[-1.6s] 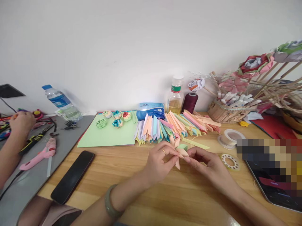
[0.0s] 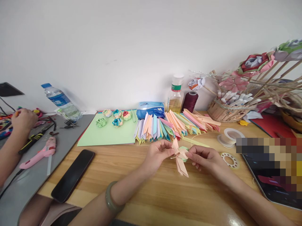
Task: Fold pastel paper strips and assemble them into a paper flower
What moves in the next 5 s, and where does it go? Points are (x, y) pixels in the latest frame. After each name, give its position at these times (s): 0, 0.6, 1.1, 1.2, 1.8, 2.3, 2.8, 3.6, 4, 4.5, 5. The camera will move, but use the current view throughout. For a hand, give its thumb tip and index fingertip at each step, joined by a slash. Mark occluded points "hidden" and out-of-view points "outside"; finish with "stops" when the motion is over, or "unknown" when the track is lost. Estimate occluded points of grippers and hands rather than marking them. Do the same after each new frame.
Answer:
peach and green paper flower: (181, 154) (177, 171) (182, 178) (182, 171) (184, 159) (181, 163) (179, 167) (179, 167) (182, 170) (184, 173) (182, 170)
left hand: (178, 150)/(174, 149) (183, 159)/(179, 156) (186, 168)/(187, 164) (182, 154)/(182, 154) (179, 151)/(182, 146) (178, 153)/(181, 152) (179, 153)/(181, 154) (183, 154)/(178, 152) (186, 163)/(178, 156) (187, 165)/(178, 160) (186, 163)/(181, 161)
right hand: (185, 153)/(189, 161) (197, 145)/(198, 152) (177, 164)/(175, 166) (179, 157)/(179, 159) (184, 150)/(185, 150) (183, 153)/(188, 158) (181, 157)/(183, 159) (182, 156)/(181, 157) (183, 157)/(183, 161) (185, 161)/(185, 163) (183, 161)/(185, 165)

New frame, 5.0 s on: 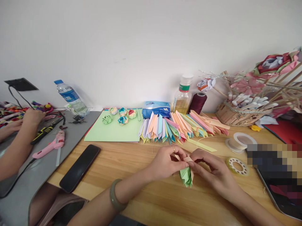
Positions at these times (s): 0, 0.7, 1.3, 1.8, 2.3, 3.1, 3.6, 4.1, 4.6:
peach and green paper flower: (187, 173) (184, 172) (188, 177) (186, 175) (184, 170) (185, 170) (188, 168) (189, 169) (185, 151)
left hand: (192, 165)/(187, 163) (190, 165)/(184, 160) (194, 170)/(187, 165) (189, 166)/(184, 161) (187, 161)/(180, 158) (187, 162)/(183, 158) (187, 157)/(186, 157) (192, 159)/(189, 156) (183, 152)/(183, 156)
right hand: (189, 163)/(190, 167) (186, 165)/(187, 165) (191, 168)/(189, 167) (187, 166)/(189, 165) (184, 161)/(185, 161) (183, 160)/(187, 164) (186, 159)/(188, 162) (194, 161)/(189, 162) (189, 156)/(188, 156)

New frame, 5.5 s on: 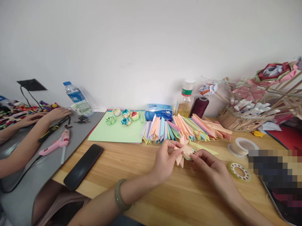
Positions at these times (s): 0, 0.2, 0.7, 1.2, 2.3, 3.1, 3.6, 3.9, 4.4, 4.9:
peach and green paper flower: (185, 153) (184, 153) (185, 156) (185, 177) (190, 162) (189, 162) (189, 162) (191, 165) (188, 171) (186, 168)
left hand: (180, 149)/(177, 149) (179, 148)/(178, 148) (180, 145)/(174, 147) (196, 172)/(198, 164) (186, 159)/(196, 155) (184, 158)/(194, 158) (184, 158)/(192, 159) (187, 162)/(190, 160) (192, 164)/(188, 158) (192, 163)/(188, 161)
right hand: (192, 154)/(194, 163) (193, 155)/(195, 163) (194, 154)/(197, 165) (188, 165)/(183, 160) (194, 162)/(192, 156) (195, 161)/(194, 159) (196, 161)/(197, 163) (195, 165)/(197, 166) (192, 160)/(193, 163) (193, 162)/(193, 166)

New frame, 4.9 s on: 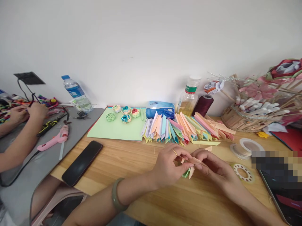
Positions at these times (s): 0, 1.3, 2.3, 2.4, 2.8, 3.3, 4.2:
peach and green paper flower: (188, 168) (189, 174) (190, 175) (189, 176) (191, 172) (190, 158) (188, 150)
left hand: (195, 164)/(191, 161) (193, 166)/(187, 160) (187, 162)/(186, 165) (187, 163)/(187, 164) (189, 158)/(190, 150) (186, 162)/(190, 162) (184, 157)/(184, 160)
right hand: (196, 162)/(196, 166) (192, 163)/(192, 165) (192, 164)/(189, 163) (193, 164)/(191, 164) (197, 164)/(192, 164) (195, 163)/(193, 165) (196, 157)/(197, 163)

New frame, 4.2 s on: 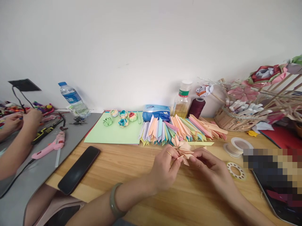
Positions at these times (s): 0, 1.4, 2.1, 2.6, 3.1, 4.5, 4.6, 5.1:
peach and green paper flower: (183, 151) (186, 155) (187, 163) (186, 182) (192, 167) (191, 177) (189, 178) (185, 174)
left hand: (179, 158)/(179, 161) (182, 156)/(173, 155) (175, 150)/(172, 149) (184, 161)/(189, 162) (186, 161)/(186, 156) (195, 171)/(185, 165) (195, 170)/(184, 164) (192, 167)/(183, 161)
right hand: (190, 158)/(191, 163) (196, 156)/(195, 161) (210, 150)/(206, 153) (185, 169)/(180, 163) (193, 159)/(192, 156) (190, 164)/(194, 167) (190, 163)/(193, 165) (187, 162)/(191, 164)

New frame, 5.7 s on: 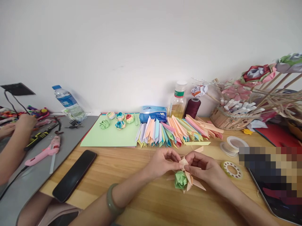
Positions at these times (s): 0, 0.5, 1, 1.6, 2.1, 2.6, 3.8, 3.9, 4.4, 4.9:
peach and green paper flower: (182, 176) (182, 176) (184, 177) (186, 177) (184, 155) (182, 152) (182, 155) (183, 162) (186, 188) (189, 169)
left hand: (189, 168)/(180, 163) (183, 165)/(180, 164) (186, 168)/(177, 165) (181, 169)/(178, 165) (177, 159)/(180, 158) (177, 158)/(179, 159) (174, 145)/(170, 149) (179, 150)/(174, 152) (192, 176)/(190, 180) (188, 167)/(193, 157)
right hand: (183, 166)/(186, 166) (182, 164)/(186, 168) (184, 165)/(187, 170) (186, 165)/(184, 168) (195, 159)/(194, 158) (190, 158)/(191, 162) (203, 149)/(201, 150) (201, 152)/(196, 150) (183, 176)/(178, 171) (191, 164)/(188, 157)

